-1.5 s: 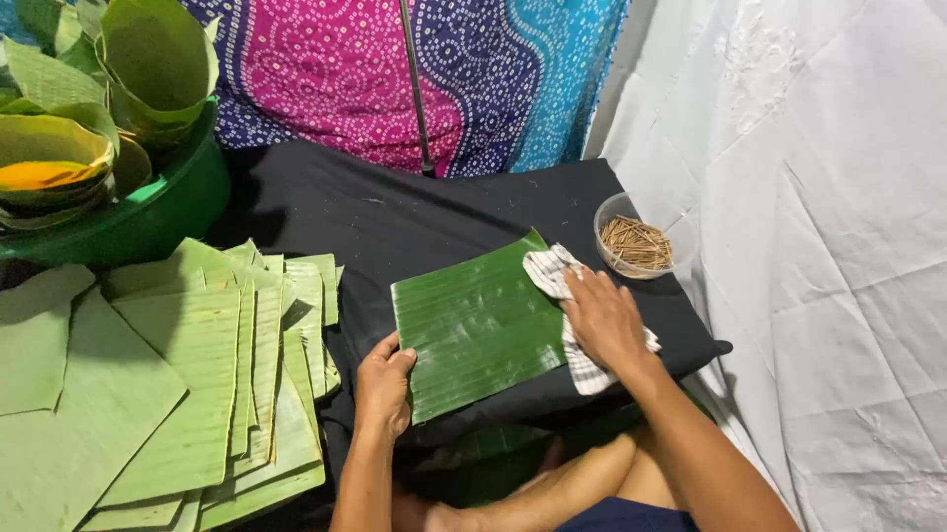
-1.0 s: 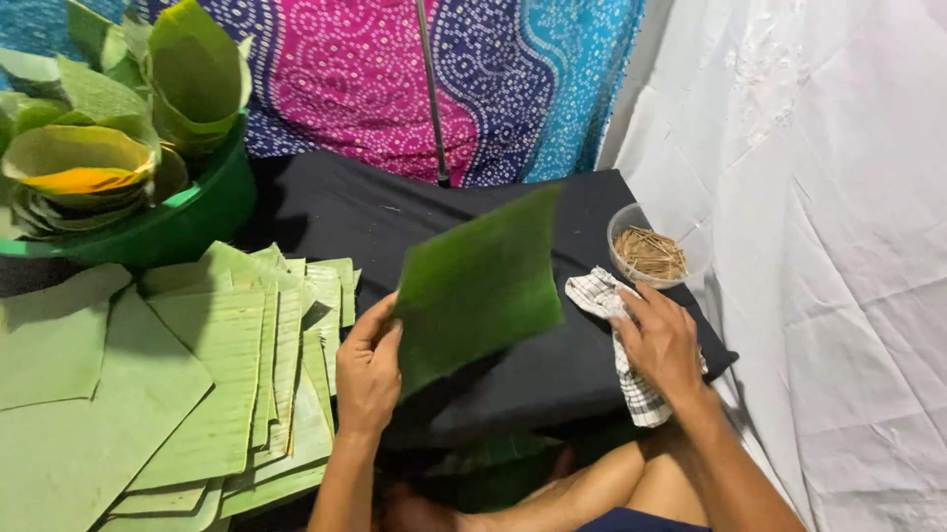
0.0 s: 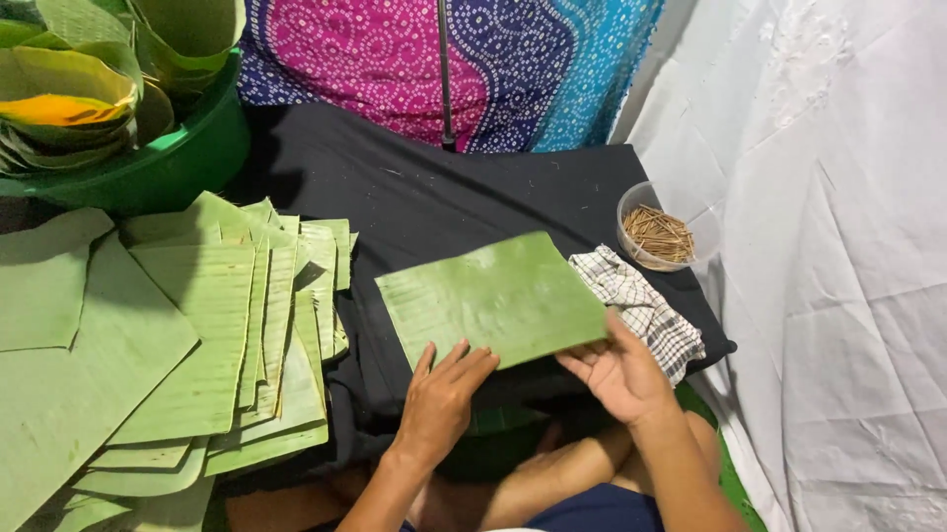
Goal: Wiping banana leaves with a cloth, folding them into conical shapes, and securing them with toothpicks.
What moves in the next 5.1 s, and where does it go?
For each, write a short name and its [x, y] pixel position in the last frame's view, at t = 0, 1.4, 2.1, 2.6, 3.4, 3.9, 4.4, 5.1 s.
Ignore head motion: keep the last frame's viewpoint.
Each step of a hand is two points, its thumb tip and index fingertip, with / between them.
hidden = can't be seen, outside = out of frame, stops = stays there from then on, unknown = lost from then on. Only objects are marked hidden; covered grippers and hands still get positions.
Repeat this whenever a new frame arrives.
banana leaf piece: [491, 303] [495, 342] [487, 347] [493, 339] [478, 341] [493, 312] [490, 312] [517, 333]
left hand: [470, 387]/[493, 358] [491, 318]/[494, 298] [483, 292]/[510, 291] [479, 286]/[484, 280] [487, 328]/[498, 294] [476, 299]/[476, 275] [478, 314]/[478, 289] [491, 329]/[481, 285]
right hand: [613, 315]/[582, 314] [584, 341]/[541, 303] [556, 352]/[519, 325] [581, 322]/[549, 303] [549, 319]/[539, 315] [544, 356]/[516, 344] [516, 335]/[512, 335] [540, 328]/[544, 271]

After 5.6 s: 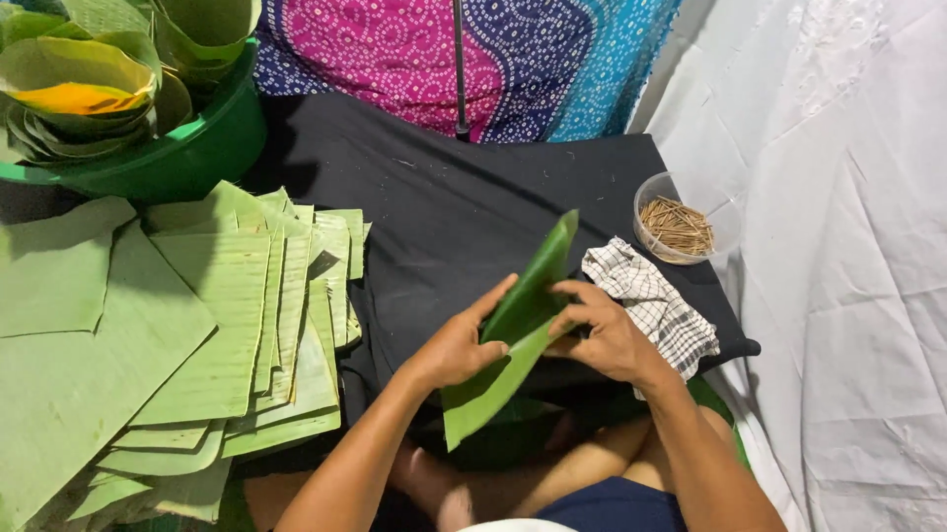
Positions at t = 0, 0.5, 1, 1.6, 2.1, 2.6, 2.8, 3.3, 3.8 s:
banana leaf piece: [515, 332] [519, 328] [494, 294] [491, 282] [483, 303] [481, 340] [475, 325] [467, 315] [469, 310]
left hand: [501, 354]/[514, 280] [491, 320]/[528, 339] [505, 339]/[474, 286] [479, 327]/[486, 282] [485, 292]/[413, 215] [472, 303]/[444, 230] [464, 295]/[448, 224] [468, 293]/[427, 252] [454, 281]/[418, 263]
right hand: [547, 352]/[547, 337] [540, 327]/[548, 319] [528, 347]/[525, 311] [501, 367]/[526, 295] [511, 369]/[514, 298] [499, 364]/[495, 294] [470, 376]/[494, 298] [499, 335]/[472, 297] [520, 335]/[509, 303]

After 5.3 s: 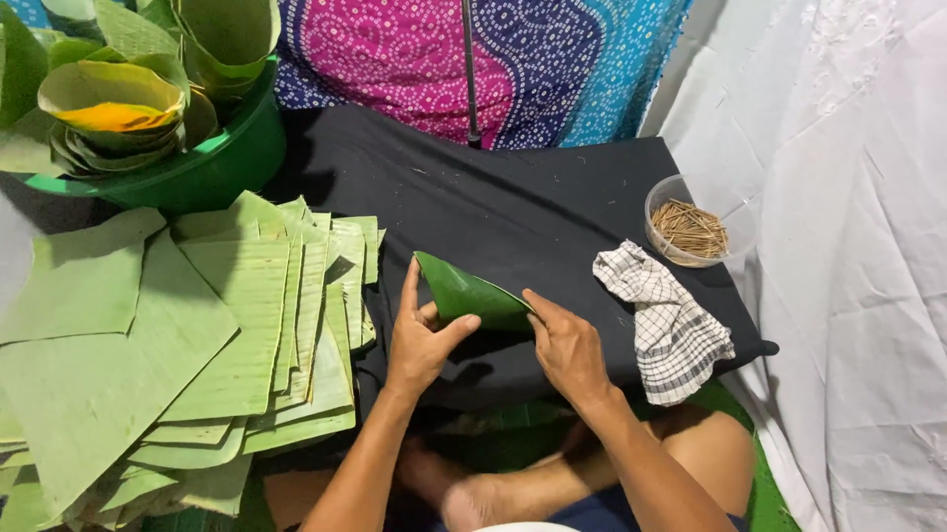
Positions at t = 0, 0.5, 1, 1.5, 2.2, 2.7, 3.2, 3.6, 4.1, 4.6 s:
banana leaf piece: [473, 299] [486, 313] [488, 316] [480, 314] [477, 303] [472, 286] [492, 285] [496, 305] [500, 329] [501, 332]
left hand: [477, 324]/[411, 263] [470, 305]/[402, 276] [477, 290]/[421, 269] [482, 303]/[423, 261] [471, 274]/[416, 248] [488, 295]/[408, 278] [423, 305]/[405, 252] [437, 318]/[477, 290] [456, 329]/[474, 271] [457, 319]/[464, 274]
right hand: [534, 318]/[526, 293] [543, 328]/[539, 301] [527, 320]/[507, 299] [520, 322]/[501, 302] [504, 339]/[502, 292] [500, 354]/[527, 294] [540, 328]/[529, 320] [556, 331]/[539, 335] [562, 332]/[546, 313] [562, 326]/[550, 314]

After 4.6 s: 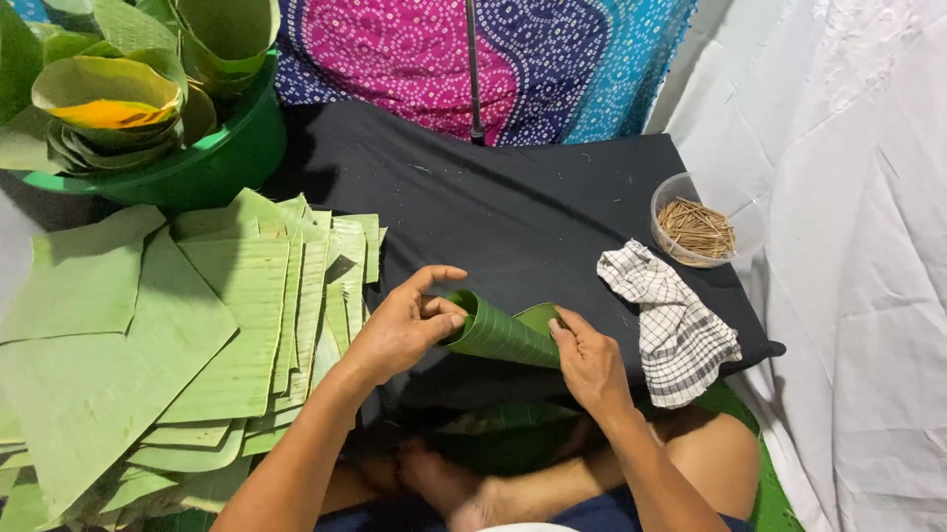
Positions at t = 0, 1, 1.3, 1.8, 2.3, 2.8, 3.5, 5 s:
banana leaf piece: [500, 331] [484, 323] [482, 317] [472, 323] [477, 312] [456, 289] [443, 284] [440, 285]
left hand: [455, 319]/[462, 272] [464, 303]/[455, 262] [480, 337]/[468, 259] [482, 343]/[465, 270] [467, 301]/[417, 232] [528, 317]/[513, 292] [480, 290]/[483, 275] [498, 319]/[498, 300]
right hand: [561, 325]/[550, 313] [526, 364]/[513, 319] [525, 359]/[514, 313] [528, 355]/[495, 313] [529, 353]/[513, 302] [523, 358]/[503, 306] [529, 358]/[523, 337] [534, 374]/[525, 361]

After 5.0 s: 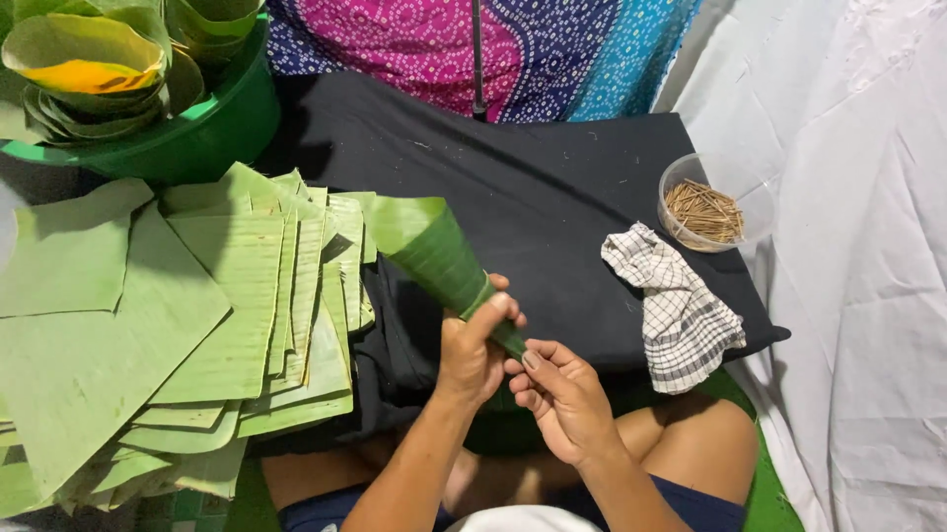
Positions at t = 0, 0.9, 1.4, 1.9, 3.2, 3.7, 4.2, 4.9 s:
left hand: [500, 302]/[500, 283] [489, 311]/[475, 255] [494, 307]/[475, 265] [503, 324]/[493, 274] [485, 318]/[470, 256] [492, 295]/[474, 287] [485, 295]/[486, 272] [501, 315]/[470, 260]
right hand: [535, 358]/[526, 345] [534, 372]/[523, 362] [539, 373]/[532, 357] [533, 375]/[520, 359] [534, 379]/[520, 355] [530, 378]/[523, 348] [554, 360]/[531, 345] [542, 373]/[535, 350]

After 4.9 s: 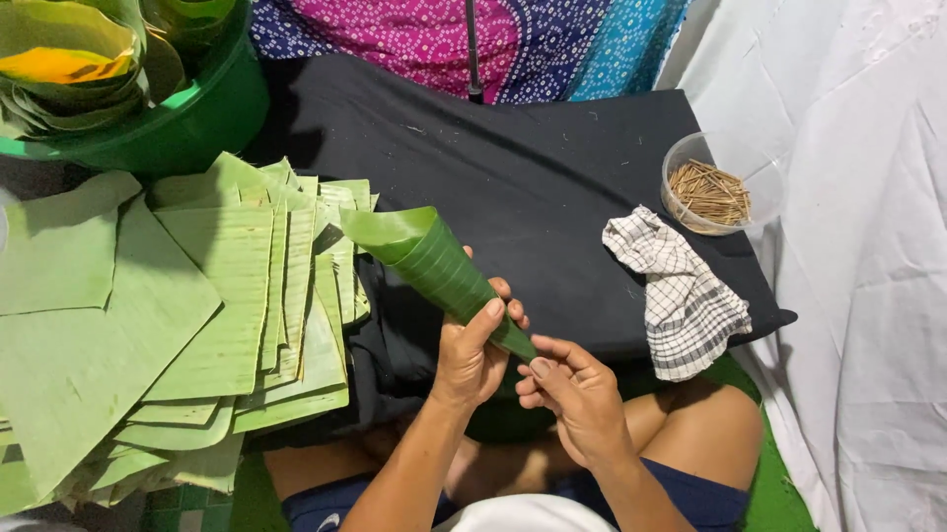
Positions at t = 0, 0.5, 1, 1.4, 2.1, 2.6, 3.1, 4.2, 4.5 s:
banana leaf piece: [435, 272] [433, 277] [451, 279] [451, 267] [465, 253] [472, 253] [473, 249] [467, 243] [468, 242]
left hand: [497, 309]/[466, 252] [478, 293]/[482, 285] [502, 325]/[494, 282] [498, 325]/[490, 295] [493, 312]/[488, 282] [501, 313]/[493, 281] [503, 311]/[497, 283] [504, 295]/[483, 264] [502, 299]/[483, 266]
right hand: [541, 366]/[534, 343] [527, 371]/[529, 342] [529, 364]/[528, 339] [523, 368]/[529, 337] [740, 205]/[730, 194] [707, 219]/[686, 207] [727, 189]/[709, 171] [521, 298]/[521, 297] [516, 302]/[517, 301]

